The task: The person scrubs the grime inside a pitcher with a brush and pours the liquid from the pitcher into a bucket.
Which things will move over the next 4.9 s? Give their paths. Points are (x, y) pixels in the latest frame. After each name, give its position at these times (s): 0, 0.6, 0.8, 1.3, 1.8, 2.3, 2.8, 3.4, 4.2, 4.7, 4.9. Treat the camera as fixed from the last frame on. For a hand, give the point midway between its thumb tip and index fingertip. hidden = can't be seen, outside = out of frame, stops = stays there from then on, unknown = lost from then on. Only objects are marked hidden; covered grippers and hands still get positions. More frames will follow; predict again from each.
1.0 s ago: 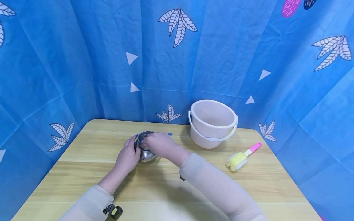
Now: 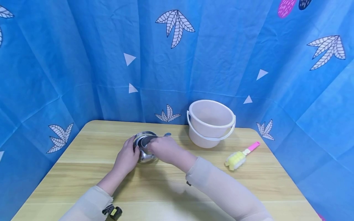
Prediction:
metal tea strainer basket: (148, 142) (151, 145) (152, 146) (154, 149) (156, 151) (158, 155) (160, 158) (163, 162) (167, 166) (170, 169) (171, 170)
right hand: (149, 152) (152, 156) (153, 157) (156, 160) (158, 162) (159, 166) (161, 168) (163, 174) (167, 177) (170, 180) (172, 181)

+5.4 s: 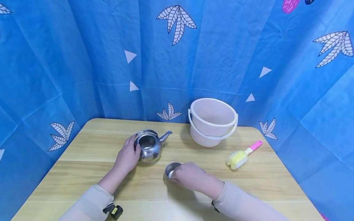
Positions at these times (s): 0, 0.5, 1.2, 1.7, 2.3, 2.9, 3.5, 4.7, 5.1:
right hand: (175, 182) (176, 184) (177, 186) (177, 188) (180, 183) (183, 176) (191, 165) (218, 145) (226, 141)

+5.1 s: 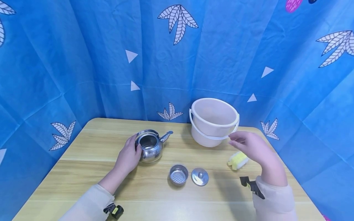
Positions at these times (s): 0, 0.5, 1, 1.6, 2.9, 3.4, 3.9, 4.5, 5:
yellow sponge brush with pink handle: (243, 158) (243, 158) (243, 158) (243, 158) hidden hidden hidden (245, 154) (248, 150)
right hand: (227, 141) (237, 138) (245, 135) (253, 137) unknown

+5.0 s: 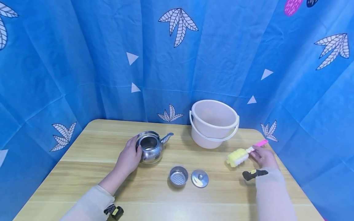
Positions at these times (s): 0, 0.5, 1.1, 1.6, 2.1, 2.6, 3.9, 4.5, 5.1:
yellow sponge brush with pink handle: (247, 152) (251, 146) (254, 137) (258, 130) (259, 122) (251, 118) (215, 116) (202, 116) (190, 116)
right hand: (251, 147) (254, 141) (260, 130) (264, 121) (265, 113) (255, 109) (217, 108) (203, 109) (191, 108)

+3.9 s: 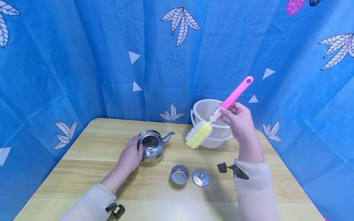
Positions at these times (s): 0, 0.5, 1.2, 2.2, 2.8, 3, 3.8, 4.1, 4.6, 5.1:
yellow sponge brush with pink handle: (217, 114) (204, 115) (192, 114) (174, 116) (167, 120) (166, 122) (160, 125) (158, 126) (156, 127) (154, 128)
right hand: (218, 106) (205, 108) (193, 107) (174, 110) (166, 115) (165, 117) (158, 121) (155, 122) (152, 125) (151, 126)

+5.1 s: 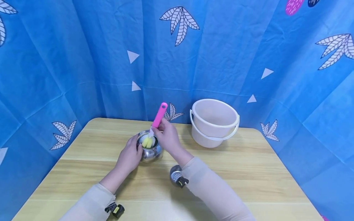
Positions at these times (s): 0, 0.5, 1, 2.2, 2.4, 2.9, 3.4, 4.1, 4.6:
yellow sponge brush with pink handle: (154, 128) (154, 128) (153, 129) (149, 131) (149, 131) (147, 130) (146, 129) (146, 127) (146, 125)
right hand: (150, 126) (149, 126) (149, 127) (144, 131) (144, 131) (142, 131) (142, 130) (142, 130) (142, 127)

